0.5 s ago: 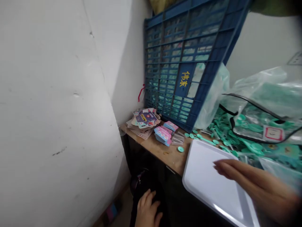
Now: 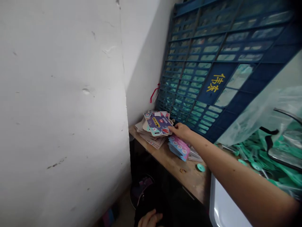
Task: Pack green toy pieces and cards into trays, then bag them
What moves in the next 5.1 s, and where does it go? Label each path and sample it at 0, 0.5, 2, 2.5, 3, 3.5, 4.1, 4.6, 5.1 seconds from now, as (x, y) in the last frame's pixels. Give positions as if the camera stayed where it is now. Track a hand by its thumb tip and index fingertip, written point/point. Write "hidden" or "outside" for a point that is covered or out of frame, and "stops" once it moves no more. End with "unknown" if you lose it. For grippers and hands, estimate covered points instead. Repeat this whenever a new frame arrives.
large purple printed card: (158, 123) (184, 129) outside (248, 221) stops
pink and blue card with circles: (179, 145) (179, 145) (179, 145) (177, 142) (179, 140) (237, 179) (242, 205) stops
right hand: (168, 127)/(173, 130) (204, 134)/(204, 128) (236, 196)/(227, 194) (181, 148)/(182, 149) (185, 144)/(185, 149) (244, 186)/(248, 193) (188, 135)/(192, 136) (187, 134)/(190, 135) (187, 135)/(192, 133)

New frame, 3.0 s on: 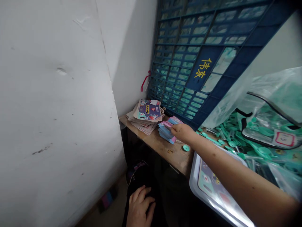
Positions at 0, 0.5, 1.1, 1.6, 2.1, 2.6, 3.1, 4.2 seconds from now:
pink and blue card with circles: (168, 126) (214, 154) (215, 173) stops
left hand: (152, 203)/(155, 200) (153, 204)/(155, 201) (154, 200)/(156, 197) (152, 194)/(154, 194) (152, 197)/(154, 196) (151, 197)/(153, 196) unknown
right hand: (172, 128)/(172, 133) (217, 158)/(220, 163) (176, 121)/(180, 121) (175, 121)/(178, 121) (176, 121)/(180, 119) (177, 118)/(180, 119) (179, 120)/(180, 118) (180, 118)/(182, 117)

